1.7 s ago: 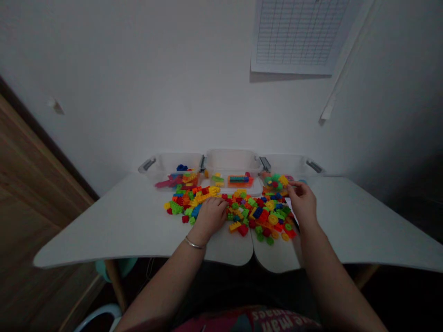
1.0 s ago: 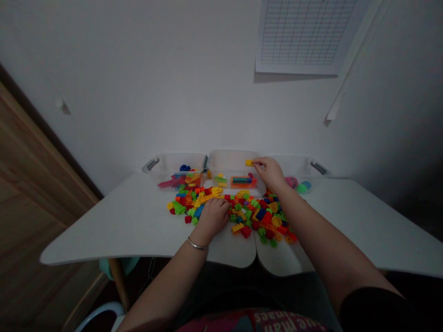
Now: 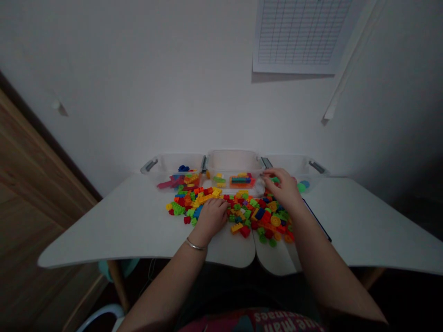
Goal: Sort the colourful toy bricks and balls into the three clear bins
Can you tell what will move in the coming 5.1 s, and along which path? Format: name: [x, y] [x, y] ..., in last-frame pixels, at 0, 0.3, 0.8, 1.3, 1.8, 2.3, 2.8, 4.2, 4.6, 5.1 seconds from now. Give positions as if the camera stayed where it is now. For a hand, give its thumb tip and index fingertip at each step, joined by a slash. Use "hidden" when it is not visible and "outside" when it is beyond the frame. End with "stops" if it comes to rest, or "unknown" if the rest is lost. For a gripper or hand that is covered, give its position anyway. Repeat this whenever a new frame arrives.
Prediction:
round yellow toy piece: [276, 220] [276, 220] [276, 220] [243, 209] [231, 204] [226, 200] [226, 199] hidden [195, 171] [195, 171]
round orange-yellow toy piece: [287, 237] [287, 237] [287, 237] [283, 230] [279, 224] [276, 219] [267, 211] [263, 214] stops
left hand: [225, 211]/[230, 207] [225, 211]/[230, 207] [225, 211]/[230, 207] [234, 213]/[240, 205] [227, 207]/[230, 202] [224, 203]/[227, 198] [224, 203]/[225, 196] [202, 175]/[200, 168] [217, 183]/[216, 171] [257, 221]/[257, 215]
right hand: [266, 179]/[262, 174] [283, 205]/[280, 200] [274, 208]/[270, 201] [249, 209]/[250, 207] [264, 213]/[262, 209] [272, 222]/[271, 213] [265, 214]/[265, 207] [262, 219]/[262, 208] stops

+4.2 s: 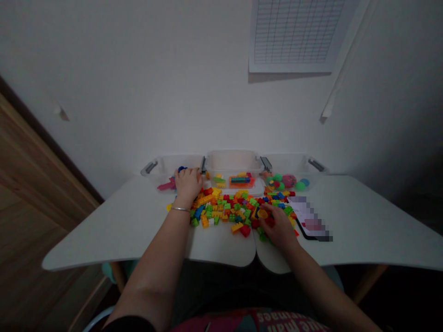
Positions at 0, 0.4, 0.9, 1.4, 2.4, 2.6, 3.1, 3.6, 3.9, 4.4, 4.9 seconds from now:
round orange-yellow toy piece: [262, 213] [263, 213] [263, 214] [259, 214] [189, 163] [194, 168] hidden hidden hidden hidden hidden
left hand: [201, 176]/[199, 169] [216, 183]/[214, 171] [256, 220]/[257, 214] [257, 217]/[257, 211] [189, 168]/[190, 165] [192, 171]/[195, 169] [198, 174]/[194, 174] [191, 176]/[192, 170] [189, 196]/[186, 197] [179, 208]/[183, 207] [178, 213]/[185, 208]

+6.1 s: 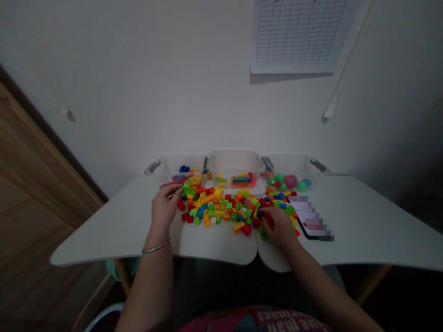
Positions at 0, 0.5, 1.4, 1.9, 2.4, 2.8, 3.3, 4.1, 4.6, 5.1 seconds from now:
green and yellow brick assembly: [186, 189] [180, 164] [190, 181] stops
small red toy piece: hidden hidden hidden hidden hidden hidden [186, 208] [226, 206] [241, 206] [282, 172]
left hand: [181, 189]/[181, 185] [169, 167]/[169, 165] [183, 171]/[185, 172] [186, 201]/[186, 202] [186, 212]/[187, 214] [188, 212]/[188, 213] [188, 213]/[188, 213] [232, 209]/[232, 205] [243, 210]/[242, 201] [232, 209]/[230, 200]
right hand: [264, 218]/[260, 212] [264, 218]/[260, 212] [263, 218]/[259, 214] [263, 218]/[259, 213] [263, 218]/[259, 213] [264, 218]/[259, 213] [263, 218]/[259, 213] [260, 216]/[255, 210] [246, 212]/[240, 207] [282, 174]/[279, 170]

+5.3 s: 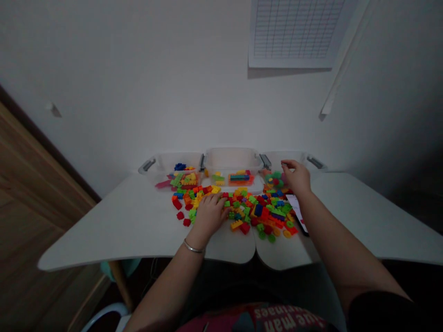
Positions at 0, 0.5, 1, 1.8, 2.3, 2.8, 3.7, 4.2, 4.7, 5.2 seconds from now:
light green toy piece: hidden hidden [279, 203] [274, 207] [242, 212] [240, 215] [183, 166] hidden hidden hidden
left hand: [228, 208]/[227, 199] [225, 209]/[228, 198] [225, 209]/[227, 202] [222, 208]/[226, 203] [236, 221]/[239, 211] [234, 217]/[238, 215] [184, 168]/[183, 167] [184, 170]/[183, 173] [191, 173]/[188, 165] [223, 204]/[223, 194]
right hand: [284, 165]/[281, 163] [279, 168]/[276, 169] [272, 201]/[269, 198] [266, 204]/[265, 203] [245, 221]/[242, 219] [245, 220]/[241, 218] [251, 217]/[245, 214] [252, 217]/[245, 214] [253, 212]/[247, 210] [264, 204]/[252, 204]

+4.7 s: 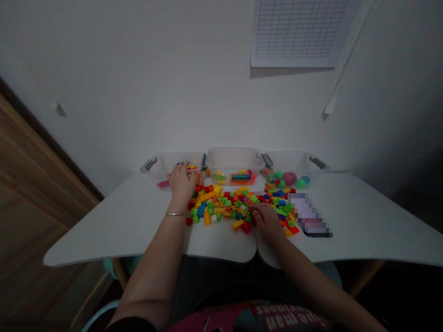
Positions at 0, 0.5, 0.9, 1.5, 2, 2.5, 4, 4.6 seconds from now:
left hand: [193, 172]/[190, 164] [225, 203]/[225, 193] [223, 205]/[224, 199] [222, 205]/[224, 201] [222, 205]/[223, 201] [222, 205]/[223, 200] [208, 184]/[206, 180] [197, 173]/[198, 169]
right hand: [254, 211]/[248, 210] [266, 203]/[254, 203] [266, 205]/[262, 204] [266, 237]/[262, 232] [264, 230]/[263, 227] [265, 225]/[263, 222] [261, 217]/[256, 214] [263, 218]/[256, 214]

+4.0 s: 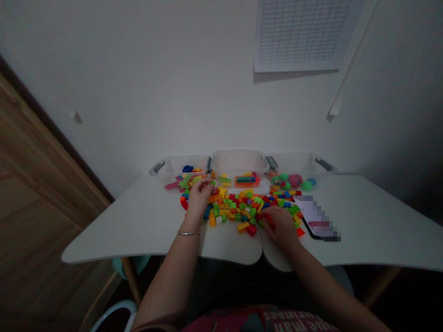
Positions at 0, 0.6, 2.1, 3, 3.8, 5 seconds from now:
round green toy piece: hidden hidden [279, 234] [279, 229] [252, 214] [195, 168]
left hand: [214, 186]/[212, 182] [203, 175]/[204, 171] [232, 210]/[233, 205] [227, 207]/[227, 195] [240, 212]/[241, 207] [194, 169]/[192, 166]
right hand: [266, 219]/[262, 215] [268, 219]/[262, 215] [278, 218]/[275, 216] [282, 232]/[278, 231] [253, 219]/[254, 219] [256, 219]/[252, 218]

